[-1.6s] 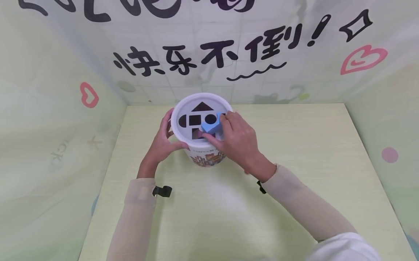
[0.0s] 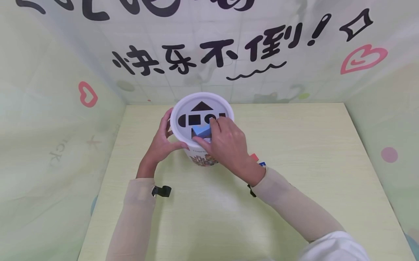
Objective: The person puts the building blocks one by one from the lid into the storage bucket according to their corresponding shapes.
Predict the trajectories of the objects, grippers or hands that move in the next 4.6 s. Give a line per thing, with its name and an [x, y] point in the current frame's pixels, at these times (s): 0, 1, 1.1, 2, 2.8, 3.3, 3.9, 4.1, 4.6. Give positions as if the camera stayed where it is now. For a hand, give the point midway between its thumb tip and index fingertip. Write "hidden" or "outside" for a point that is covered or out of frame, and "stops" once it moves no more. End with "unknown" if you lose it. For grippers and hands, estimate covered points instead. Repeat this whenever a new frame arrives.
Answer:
right hand: [197, 128] [197, 129] [197, 129] [210, 125] [234, 122] [239, 126] [242, 132] [242, 136] [242, 144]

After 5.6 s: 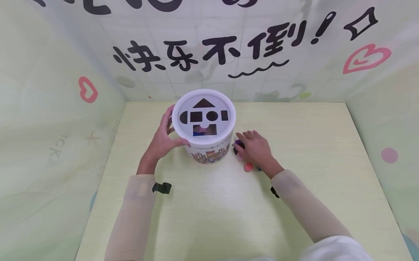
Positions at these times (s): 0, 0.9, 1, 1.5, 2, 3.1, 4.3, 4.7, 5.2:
small violet block: [238, 142] [238, 143] [238, 143] [242, 137] [246, 130] [244, 118] [224, 116] [224, 116] hidden
right hand: [230, 140] [232, 143] [233, 141] [239, 131] [239, 128] [239, 115] [218, 114] stops

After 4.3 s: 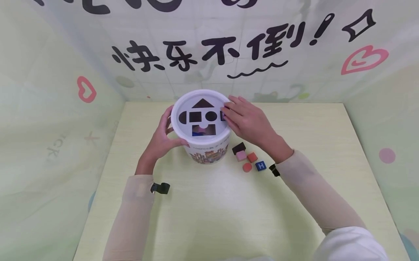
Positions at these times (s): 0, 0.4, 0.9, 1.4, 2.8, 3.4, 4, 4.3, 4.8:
right hand: [217, 114] [215, 116] [217, 116] [220, 116] [239, 128] [240, 138] [238, 143] [237, 144] [236, 145]

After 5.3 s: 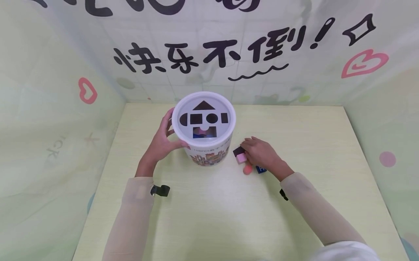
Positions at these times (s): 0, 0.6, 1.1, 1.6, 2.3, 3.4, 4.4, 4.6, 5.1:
dark purple triangular block: [240, 151] [240, 149] [244, 141] [245, 135] [250, 118] [235, 108] [211, 105] [207, 104] [203, 101]
right hand: [237, 148] [239, 149] [241, 140] [243, 135] [250, 121] [236, 113] [214, 106] [212, 105] [206, 103]

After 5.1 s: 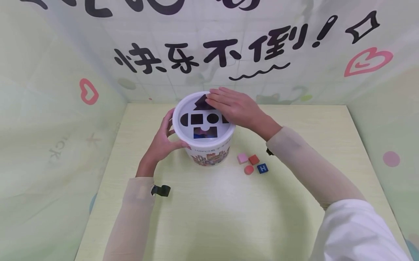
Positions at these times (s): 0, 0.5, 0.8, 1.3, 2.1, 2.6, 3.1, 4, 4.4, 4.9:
right hand: [206, 103] [203, 103] [202, 105] [202, 108] [203, 107] [205, 107] [205, 108] [206, 106] [212, 107] [229, 111]

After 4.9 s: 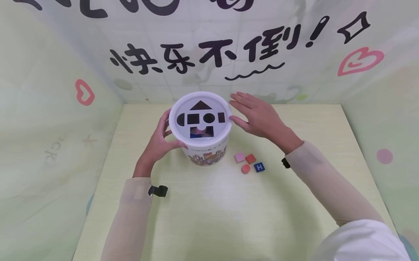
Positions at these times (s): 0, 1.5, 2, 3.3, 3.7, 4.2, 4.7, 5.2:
orange round block: [245, 169] [245, 169] [245, 169] [245, 168] [246, 168] [249, 161] [250, 151] [247, 144]
right hand: [225, 111] [239, 142] [242, 155] [240, 169] [241, 167] [244, 162] [245, 151] [243, 144]

